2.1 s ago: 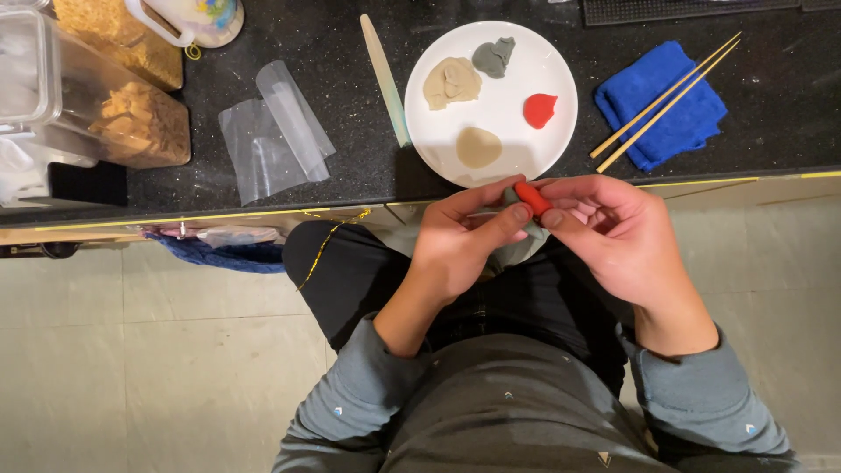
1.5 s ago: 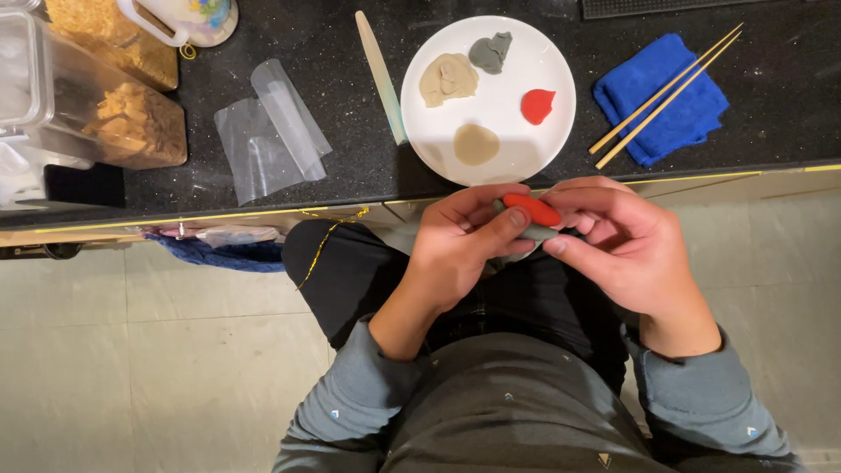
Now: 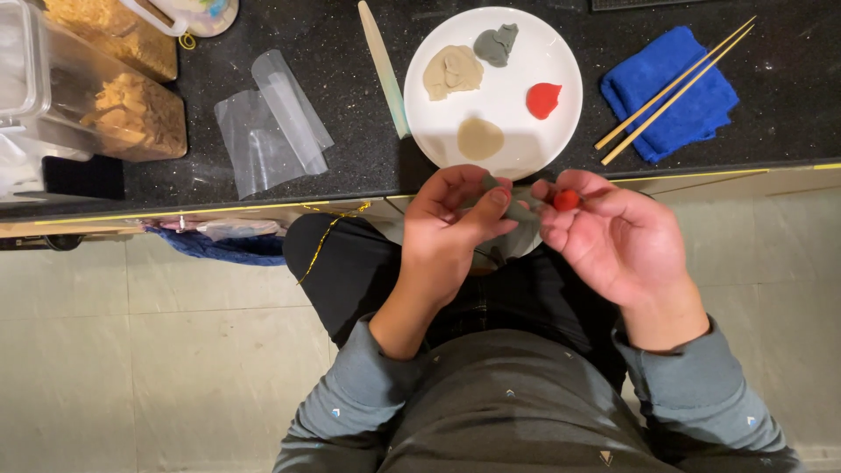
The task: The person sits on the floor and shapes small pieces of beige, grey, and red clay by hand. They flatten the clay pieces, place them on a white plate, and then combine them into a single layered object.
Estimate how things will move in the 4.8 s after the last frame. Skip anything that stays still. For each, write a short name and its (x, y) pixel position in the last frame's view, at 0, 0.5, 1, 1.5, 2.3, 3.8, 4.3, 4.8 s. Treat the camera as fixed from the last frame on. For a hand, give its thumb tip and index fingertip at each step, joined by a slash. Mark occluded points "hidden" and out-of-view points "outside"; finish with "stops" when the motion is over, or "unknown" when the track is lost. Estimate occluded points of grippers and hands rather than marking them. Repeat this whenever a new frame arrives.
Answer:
elongated red clay piece: (565, 200) (586, 230) (588, 219) (583, 205) (574, 204) (547, 217) (536, 209) (531, 206)
elongated grey clay piece: (513, 205) (536, 207) (541, 234) (516, 216) (524, 220) (520, 213) (514, 211) (513, 208)
left hand: (500, 197)/(487, 180) (515, 208)/(512, 187) (514, 240)/(521, 218) (502, 227)/(493, 190) (515, 226)/(520, 193) (527, 240)/(523, 192) (522, 235)/(518, 191) (533, 241)/(514, 177)
right hand: (586, 208)/(560, 186) (525, 234)/(529, 206) (549, 232)/(534, 215) (588, 202)/(561, 154) (566, 223)/(579, 186) (551, 230)/(553, 201) (538, 223)/(534, 190) (535, 204)/(535, 173)

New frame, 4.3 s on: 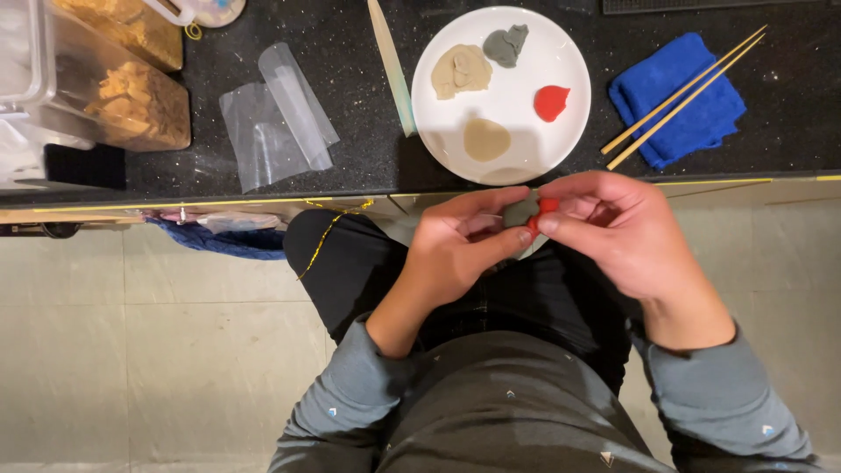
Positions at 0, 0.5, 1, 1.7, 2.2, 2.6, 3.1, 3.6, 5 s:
elongated red clay piece: (543, 210) (538, 207) (545, 205) (535, 207) (537, 221) (518, 198) (521, 200) (523, 199) (537, 176)
elongated grey clay piece: (520, 212) (519, 209) (529, 202) (518, 202) (518, 214) (497, 199) (504, 191) (506, 189) (525, 168)
left hand: (528, 236)/(525, 192) (539, 243)/(522, 178) (535, 237)/(515, 176) (545, 230)/(521, 176) (535, 242)/(533, 198) (520, 219)/(510, 164) (496, 195)/(511, 163) (503, 196)/(516, 165) (499, 143)/(520, 122)
right hand: (545, 224)/(541, 191) (541, 206)/(543, 174) (550, 204)/(555, 167) (541, 204)/(554, 175) (553, 199)/(557, 191) (534, 225)/(529, 174) (512, 227)/(523, 172) (519, 215)/(525, 176) (542, 158)/(531, 150)

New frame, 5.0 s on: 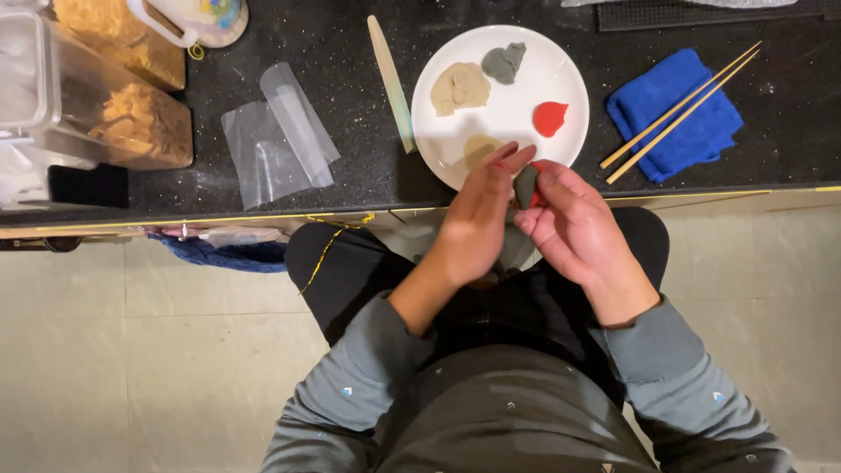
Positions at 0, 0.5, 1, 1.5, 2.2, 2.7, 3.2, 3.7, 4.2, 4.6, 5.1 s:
elongated red clay piece: (537, 194) (557, 193) (566, 178) (556, 199) (548, 263) (539, 248) (535, 266) (526, 257) (536, 255) (542, 254) (539, 278)
elongated grey clay piece: (526, 187) (545, 189) (551, 191) (558, 217) (571, 265) (557, 255) (549, 260) (538, 246) (539, 238) (543, 236) (525, 272)
flat beige clay disc: (481, 148) (481, 148) (495, 155) (519, 161) (536, 261) (543, 238) (538, 257) (540, 235) (543, 232) (546, 228) (529, 261)
left hand: (500, 165)/(521, 144) (490, 159)/(471, 136) (485, 161)/(482, 134) (500, 160)/(500, 139) (544, 278)/(553, 237) (541, 268)/(541, 230) (550, 279)/(554, 249) (530, 251)/(533, 226) (523, 241)/(533, 213) (538, 251)/(528, 207) (484, 209)/(529, 247)
right hand: (543, 177)/(531, 168) (565, 179)/(551, 175) (566, 194)/(563, 168) (545, 222)/(545, 179) (556, 282)/(542, 249) (569, 254)/(562, 231) (560, 263)/(548, 236) (558, 249)/(545, 228) (556, 240)/(550, 212) (555, 240)/(570, 204) (532, 273)/(541, 226)

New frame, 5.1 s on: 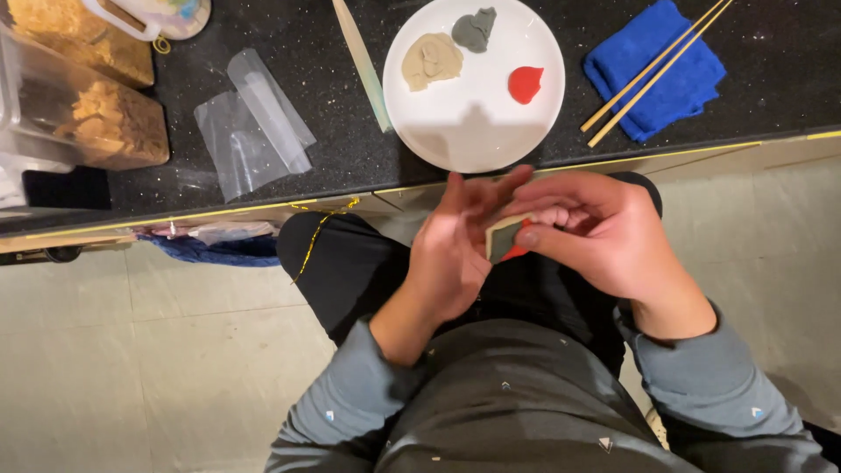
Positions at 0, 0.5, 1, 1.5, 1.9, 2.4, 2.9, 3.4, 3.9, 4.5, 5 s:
elongated red clay piece: (518, 246) (493, 202) (473, 221) (466, 233) (477, 243) (474, 232) (489, 237) (469, 251) hidden hidden hidden
elongated grey clay piece: (503, 240) (488, 222) (468, 242) (472, 230) (475, 220) (479, 208) hidden hidden hidden hidden (455, 218)
flat beige clay disc: (499, 226) (483, 208) (464, 223) (455, 231) (458, 229) (461, 227) (478, 225) hidden hidden hidden hidden
left hand: (460, 181)/(507, 216) (462, 174)/(519, 174) (460, 170)/(528, 170) (457, 180)/(524, 176) (476, 182)/(507, 166) (447, 177)/(505, 175) (458, 202)/(469, 146) (467, 188)/(519, 186) (469, 214)/(507, 180) (481, 194)/(477, 110) (444, 168)/(489, 171)
right hand: (511, 241)/(516, 193) (493, 214)/(499, 199) (487, 244)/(479, 234) (469, 252)/(468, 237) (486, 249)/(480, 241) (490, 229)/(488, 214) (495, 230)/(497, 225) (483, 233)/(477, 227) (480, 230)/(487, 226) (485, 219)/(491, 194) (462, 225)/(457, 212)

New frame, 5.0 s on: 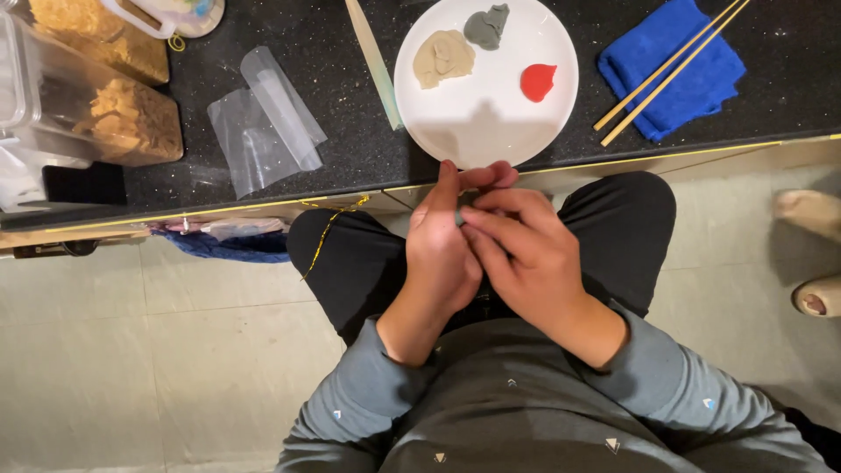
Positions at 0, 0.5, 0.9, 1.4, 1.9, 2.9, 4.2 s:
elongated red clay piece: hidden hidden (462, 178) (434, 191) (429, 179) (491, 189) hidden
elongated grey clay piece: (461, 217) (454, 212) (457, 201) (434, 210) hidden hidden hidden
flat beige clay disc: hidden hidden (446, 202) (443, 185) (440, 167) hidden hidden
left hand: (450, 167)/(495, 169) (425, 171)/(470, 187) (438, 170)/(473, 143) (406, 165)/(455, 168) (405, 154)/(451, 143) (461, 162)/(499, 166) (467, 163)/(507, 135)
right hand: (468, 223)/(463, 211) (459, 218)/(459, 211) (483, 202)/(471, 193) (456, 213)/(446, 193) (438, 181)/(433, 171) (498, 192)/(499, 193) (475, 190)/(485, 178)

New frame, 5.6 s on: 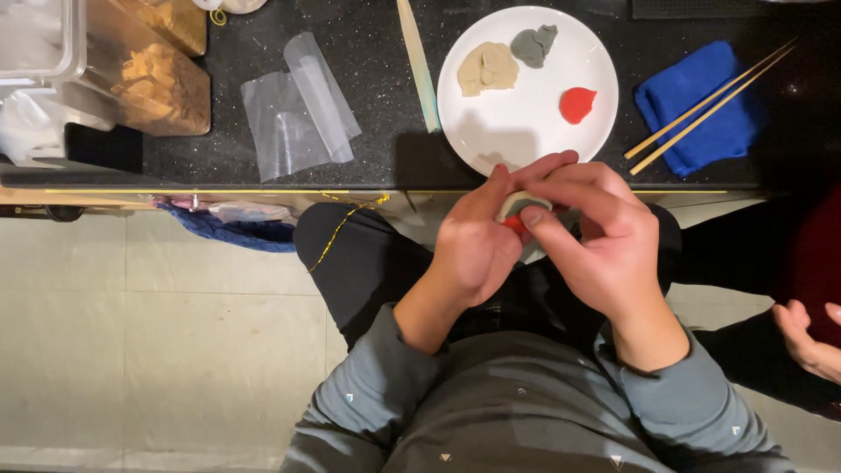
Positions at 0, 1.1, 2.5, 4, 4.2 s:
elongated red clay piece: (514, 226) hidden (526, 196) stops
elongated grey clay piece: (524, 210) (518, 194) hidden hidden (535, 208)
flat beige clay disc: (518, 200) (518, 180) (524, 189) (528, 187) (533, 185)
left hand: (504, 165)/(555, 153) (497, 162)/(543, 152) (503, 177)/(539, 164) (502, 159)/(559, 150) (493, 160)/(540, 140)
right hand: (523, 207)/(538, 186) (514, 196)/(519, 188) (523, 204)/(542, 188) (532, 197)/(546, 188) (535, 208)/(553, 183)

